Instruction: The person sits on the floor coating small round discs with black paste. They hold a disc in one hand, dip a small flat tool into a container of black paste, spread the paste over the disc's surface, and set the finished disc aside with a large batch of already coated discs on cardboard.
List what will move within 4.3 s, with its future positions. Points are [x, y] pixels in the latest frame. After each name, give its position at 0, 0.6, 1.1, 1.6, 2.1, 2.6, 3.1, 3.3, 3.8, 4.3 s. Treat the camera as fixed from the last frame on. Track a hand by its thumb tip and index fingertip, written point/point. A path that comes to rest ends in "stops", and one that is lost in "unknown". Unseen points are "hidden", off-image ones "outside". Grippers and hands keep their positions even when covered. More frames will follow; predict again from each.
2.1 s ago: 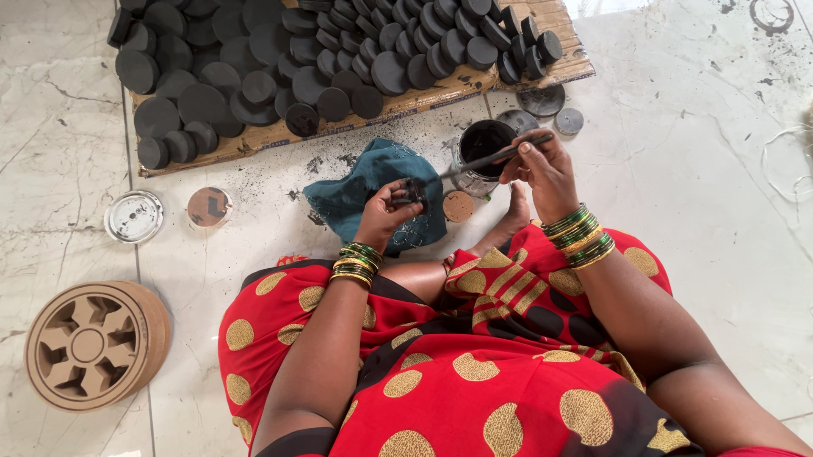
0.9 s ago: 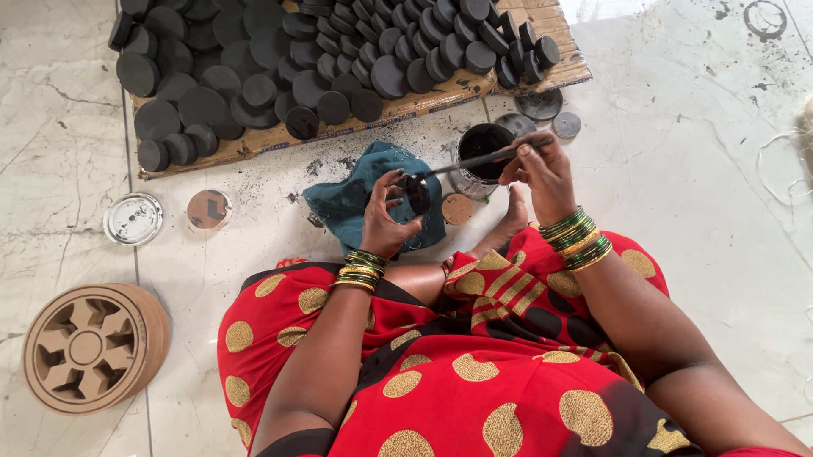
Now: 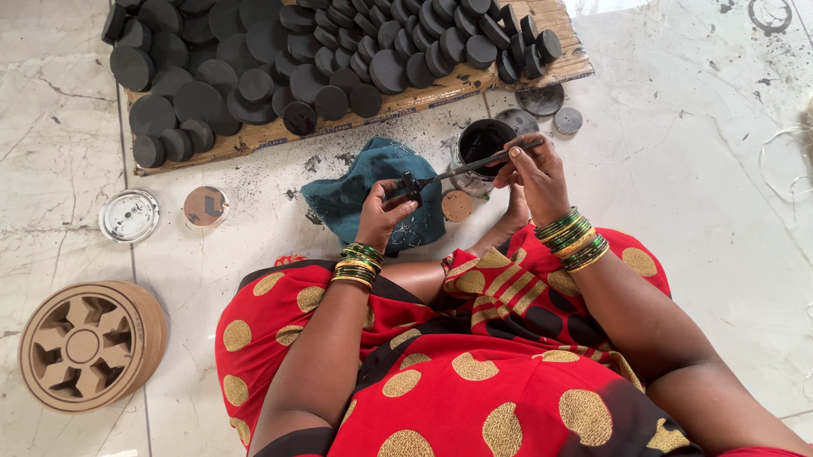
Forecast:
small black disc: [410, 190] [407, 192] [410, 194] [410, 195] [411, 195] [405, 191] [379, 206] [384, 219] [429, 212] [615, 118]
thin flat paintbrush: [478, 164] [475, 166] [475, 164] [476, 163] [473, 161] [478, 153] [508, 168] [504, 176] [577, 166] [741, 67]
left hand: [411, 204]/[402, 186] [417, 210]/[391, 175] [417, 213]/[397, 175] [416, 214]/[398, 177] [416, 214]/[397, 167] [411, 209]/[377, 154] [405, 214]/[356, 169] [406, 228]/[356, 179] [449, 241]/[410, 176] [636, 146]/[576, 96]
right hand: [516, 149]/[512, 148] [513, 152]/[509, 149] [511, 154]/[509, 150] [513, 151]/[509, 149] [516, 148]/[511, 147] [517, 142]/[511, 141] [567, 151]/[558, 148] [549, 175]/[542, 168] [635, 175]/[636, 168] [794, 114]/[780, 97]

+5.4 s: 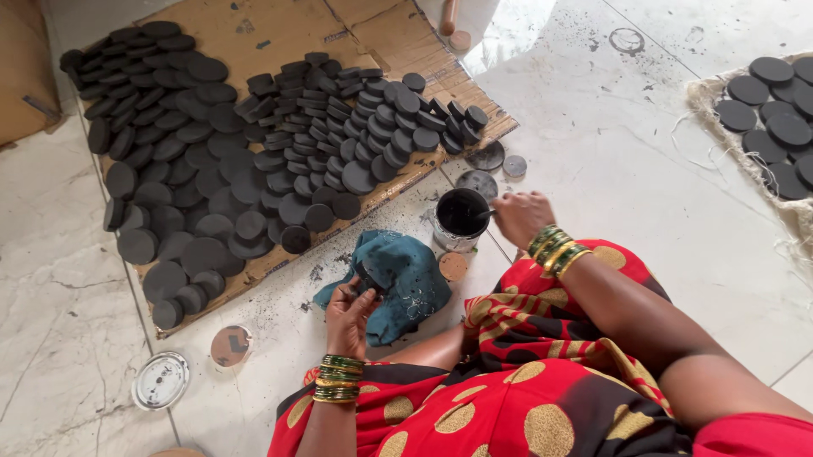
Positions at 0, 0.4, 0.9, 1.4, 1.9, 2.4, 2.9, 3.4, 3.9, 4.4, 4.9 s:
small black disc: [366, 279] [364, 281] [383, 276] [386, 276] [386, 274] [387, 274] [386, 274] [387, 275] [389, 275] [381, 273] [395, 275]
thin flat paintbrush: [485, 213] [471, 220] [475, 219] [474, 211] [478, 213] [498, 187] [488, 192] [448, 229] [442, 239] stops
left hand: [369, 292]/[356, 294] [365, 299]/[352, 292] [397, 297]/[373, 284] [396, 295]/[379, 290] [397, 294]/[380, 287] [396, 294]/[381, 286] [396, 294]/[381, 286] [395, 293]/[382, 285] [397, 294]/[382, 284] [395, 292]/[374, 282] [400, 296]/[389, 284]
right hand: [496, 210]/[503, 214] [475, 224]/[479, 218] [480, 213]/[488, 210] [482, 209]/[490, 205] [485, 204]/[487, 202] [524, 176]/[519, 178] [518, 178]/[513, 179] [487, 210]/[474, 211] [478, 223]/[466, 223] stops

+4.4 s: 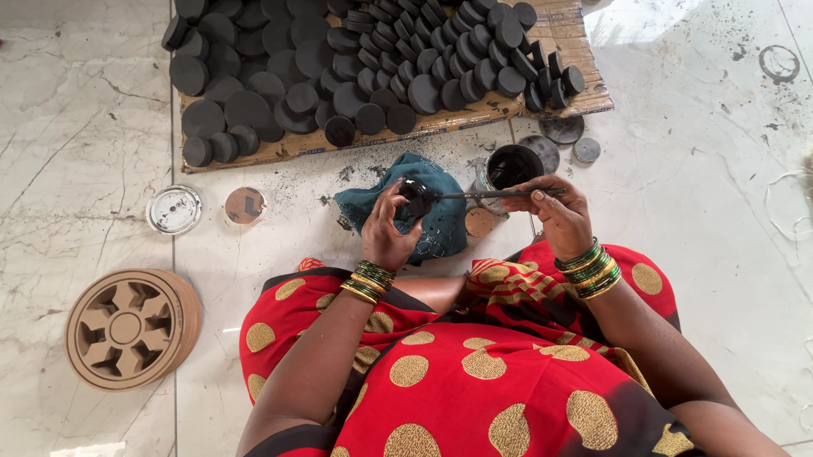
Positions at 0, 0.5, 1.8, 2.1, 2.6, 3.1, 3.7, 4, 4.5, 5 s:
small black disc: [414, 198] [426, 206] [402, 209] [403, 231] [395, 221] [387, 212] [386, 208] [402, 207] [403, 202] [403, 199]
thin flat paintbrush: [490, 194] [489, 189] [471, 185] [478, 179] [482, 180] [478, 187] [477, 188] [470, 187] stops
left hand: [419, 222]/[404, 204] [422, 228]/[418, 211] [404, 214]/[399, 194] [400, 227]/[391, 211] [415, 248]/[399, 218] [389, 217]/[375, 207] [388, 211]/[379, 206] [405, 211]/[395, 201] [400, 205]/[388, 199] [388, 197]/[389, 197]
right hand: [538, 192]/[526, 187] [539, 188]/[526, 183] [503, 178]/[495, 178] [513, 170]/[504, 172] [519, 171]/[509, 173] [512, 175]/[503, 177] [508, 177]/[499, 178] [500, 184]/[491, 183] [505, 180]/[496, 180] [500, 182]/[489, 181]

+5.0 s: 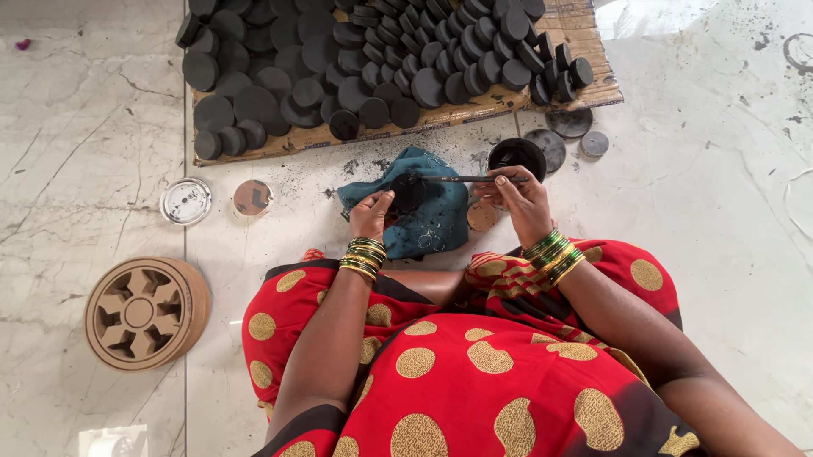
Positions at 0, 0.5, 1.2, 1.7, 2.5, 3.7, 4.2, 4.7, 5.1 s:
small black disc: [406, 193] [400, 185] [396, 179] [395, 180] [402, 181] stops
thin flat paintbrush: [470, 179] [472, 177] [457, 193] [455, 198] [471, 191] [457, 196] [465, 193] [452, 206] [458, 197]
right hand: [501, 176]/[490, 175] [507, 178]/[497, 176] [482, 210]/[477, 198] [480, 214]/[474, 200] [487, 204]/[483, 191] [480, 211]/[474, 198] [479, 206]/[474, 193] [476, 220]/[468, 208] [480, 210]/[474, 197]

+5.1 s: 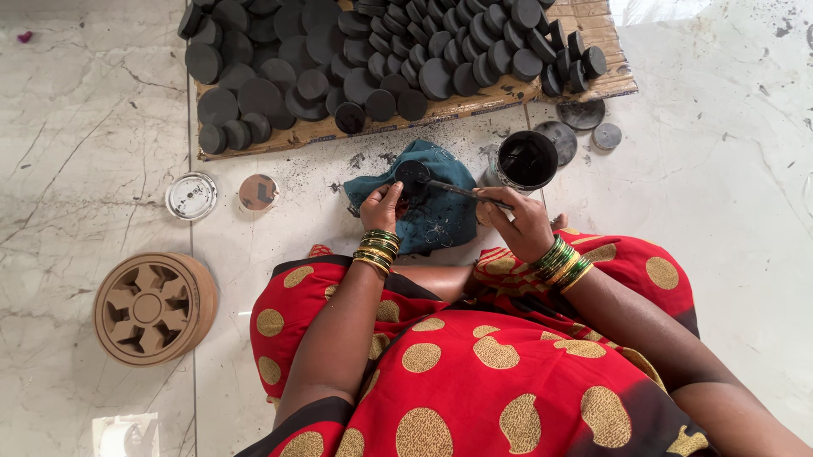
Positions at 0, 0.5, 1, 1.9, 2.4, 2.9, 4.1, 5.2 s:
thin flat paintbrush: [467, 192] [463, 187] [464, 187] [458, 181] [459, 182] [460, 181] [453, 185] [450, 190]
right hand: [490, 205]/[483, 192] [489, 204]/[481, 187] [493, 209]/[486, 188] [484, 209]/[480, 186] [483, 211]/[479, 187] [485, 208]/[481, 186] [476, 212]/[473, 190] [475, 214]/[471, 194]

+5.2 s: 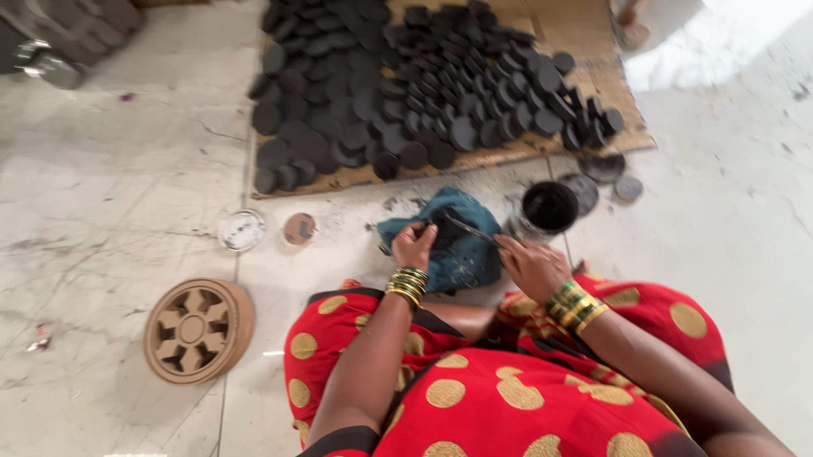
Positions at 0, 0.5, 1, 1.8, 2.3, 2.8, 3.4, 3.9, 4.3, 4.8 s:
thin flat paintbrush: [476, 232] [482, 233] [480, 234] [482, 233] [481, 230] [472, 248] [487, 232] [484, 241] [475, 248] [481, 228]
left hand: [435, 222]/[430, 221] [435, 218]/[431, 217] [427, 220]/[426, 221] [432, 222]/[429, 221] [431, 224]/[427, 222] [421, 222]/[420, 224] [425, 222]/[424, 224] [418, 221]/[419, 225] [419, 220]/[419, 225] [438, 228]/[432, 226]
right hand: [500, 256]/[497, 237] [503, 253]/[502, 235] [504, 259]/[502, 239] [502, 258]/[500, 238] [504, 256]/[502, 238] [501, 268]/[495, 253] [507, 253]/[505, 236] [506, 263]/[505, 246] [501, 269]/[498, 254] [504, 253]/[502, 236]

